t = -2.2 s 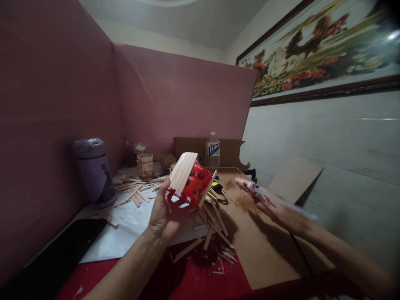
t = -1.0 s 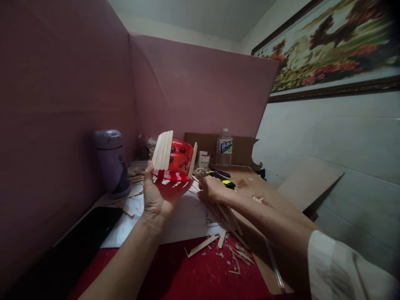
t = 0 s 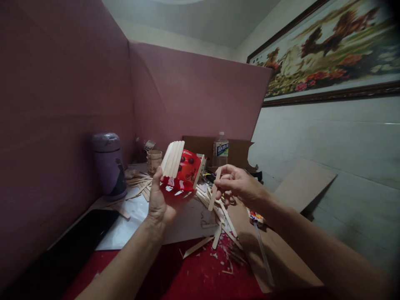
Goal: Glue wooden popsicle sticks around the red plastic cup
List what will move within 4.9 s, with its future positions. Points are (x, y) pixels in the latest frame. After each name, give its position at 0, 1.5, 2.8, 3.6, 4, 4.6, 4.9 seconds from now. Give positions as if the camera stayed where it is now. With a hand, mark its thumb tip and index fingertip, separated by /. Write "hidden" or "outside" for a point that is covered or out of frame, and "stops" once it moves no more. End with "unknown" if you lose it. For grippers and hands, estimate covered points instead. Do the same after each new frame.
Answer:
red plastic cup partly covered with sticks: (182, 171) (200, 184) (205, 184) (204, 182) (205, 182) (198, 178) (196, 177)
wooden popsicle stick: (215, 189) (207, 180) (210, 182) (213, 183) (213, 184) (206, 175) (205, 174)
left hand: (165, 169)/(175, 168) (184, 179)/(192, 183) (191, 182)/(197, 184) (194, 182)/(192, 179) (194, 182)/(193, 180) (185, 179)/(193, 180) (185, 180)/(191, 180)
right hand: (215, 182)/(217, 177) (217, 162)/(220, 160) (215, 163)/(218, 163) (217, 163)/(220, 163) (217, 163)/(219, 162) (206, 194)/(204, 185) (204, 194)/(202, 187)

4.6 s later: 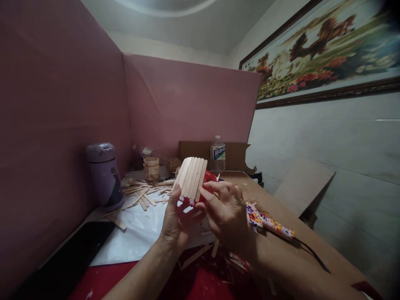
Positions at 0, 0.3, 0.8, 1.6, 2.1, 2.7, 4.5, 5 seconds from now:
red plastic cup partly covered with sticks: (194, 184) (192, 183) (193, 181) (179, 208) (183, 205) (185, 207) (180, 204) (181, 205)
wooden popsicle stick: (201, 181) (201, 180) (202, 179) (180, 223) hidden hidden (189, 201) (190, 201)
left hand: (181, 186)/(190, 186) (181, 187)/(188, 187) (179, 184)/(187, 181) (166, 187)/(164, 171) (190, 217)/(187, 226) (190, 216)/(191, 207) unknown
right hand: (202, 201)/(199, 192) (200, 200)/(198, 193) (212, 178)/(209, 172) (189, 214)/(188, 219) (196, 216)/(191, 224) (197, 215)/(193, 223) (193, 202)/(198, 178) (191, 205)/(199, 181)

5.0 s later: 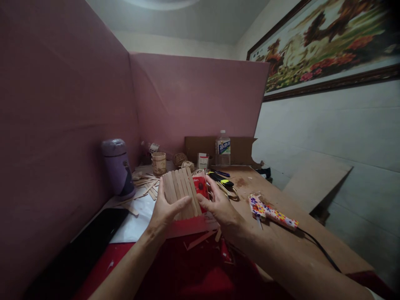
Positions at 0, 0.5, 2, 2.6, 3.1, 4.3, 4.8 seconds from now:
red plastic cup partly covered with sticks: (186, 194) (184, 193) (176, 197) (178, 197) (186, 195) (187, 203) (188, 204)
wooden popsicle stick: (194, 191) (192, 189) (181, 210) (184, 208) (198, 195) (197, 202) (198, 204)
right hand: (194, 194)/(202, 173) (193, 192)/(199, 171) (179, 198)/(175, 201) (186, 210)/(185, 180) (201, 191)/(191, 189) (199, 198)/(192, 192) (200, 199)/(192, 193)

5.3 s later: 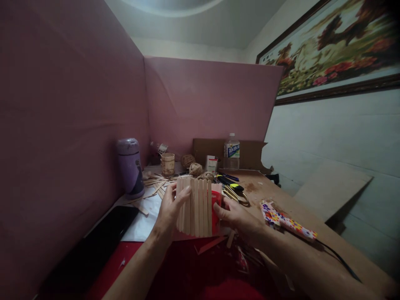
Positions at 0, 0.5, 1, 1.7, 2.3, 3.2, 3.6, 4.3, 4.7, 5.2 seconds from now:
red plastic cup partly covered with sticks: (198, 207) (199, 205) (198, 206) (199, 203) (198, 203) (196, 199) (189, 202) (188, 202) (191, 199) (201, 179)
wooden popsicle stick: (209, 208) (212, 207) (209, 208) (211, 202) (208, 203) (207, 202) (194, 218) (185, 218) (185, 208) (204, 179)
left hand: (189, 186)/(185, 182) (194, 189)/(190, 179) (193, 190)/(187, 181) (202, 195)/(189, 177) (203, 198)/(187, 179) (175, 179)/(182, 176) (161, 186)/(170, 186) unknown
right hand: (213, 203)/(202, 195) (214, 201)/(203, 193) (212, 203)/(201, 193) (213, 197)/(203, 188) (208, 199)/(205, 190) (203, 216)/(204, 183) (204, 224)/(200, 186) (203, 224)/(200, 191) (201, 220)/(200, 195) (214, 193)/(207, 190)

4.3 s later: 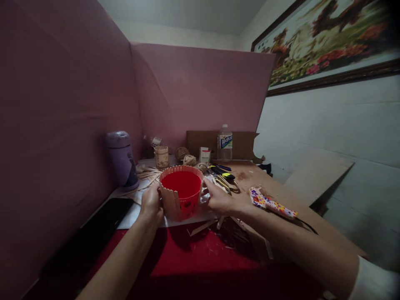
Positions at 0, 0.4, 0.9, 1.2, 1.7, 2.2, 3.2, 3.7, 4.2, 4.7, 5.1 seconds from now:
red plastic cup partly covered with sticks: (181, 192) (183, 188) (192, 169) (191, 163) (178, 147) (185, 160) (198, 170) (195, 170) (193, 170) stops
floral hot glue gun: (269, 203) (269, 203) (269, 203) (269, 203) (269, 203) (266, 194) (215, 171) (214, 172) (224, 166) (225, 167) (226, 172)
wooden popsicle stick: (178, 206) (178, 197) (194, 168) (190, 163) (168, 140) (178, 156) (197, 165) (194, 166) (190, 164) stops
right hand: (195, 211)/(192, 181) (192, 207)/(193, 184) (203, 181)/(198, 179) (199, 177)/(197, 169) (258, 180)/(250, 174) (272, 201)/(264, 196) (210, 180)/(200, 174) (211, 180)/(212, 194) (224, 171)/(226, 171) (232, 172)/(229, 172) (227, 180)/(224, 175)

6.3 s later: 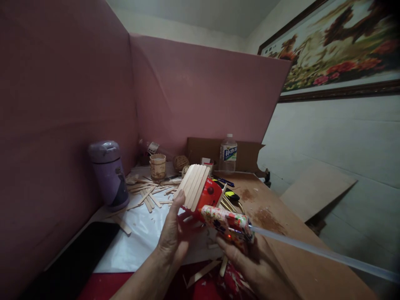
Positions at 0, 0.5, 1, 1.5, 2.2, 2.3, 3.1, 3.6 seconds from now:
red plastic cup partly covered with sticks: (199, 193) (200, 193) (200, 195) (202, 195) (201, 196) (202, 197) (203, 199) (204, 200)
floral hot glue gun: (229, 225) (228, 225) (227, 223) (230, 220) (234, 215) (235, 215) (241, 209) (244, 206)
wooden popsicle stick: (201, 189) (201, 190) (201, 191) (203, 192) (204, 193) (204, 193) stops
left hand: (185, 195)/(192, 194) (185, 195)/(193, 194) (186, 195)/(194, 195) (187, 196)/(196, 197) (188, 196)/(197, 199) stops
right hand: (223, 242)/(217, 224) (222, 242)/(217, 223) (221, 240)/(216, 221) (223, 231)/(212, 215) (227, 224)/(215, 204) (227, 223)/(215, 204) (230, 218)/(219, 210) (233, 215)/(225, 213)

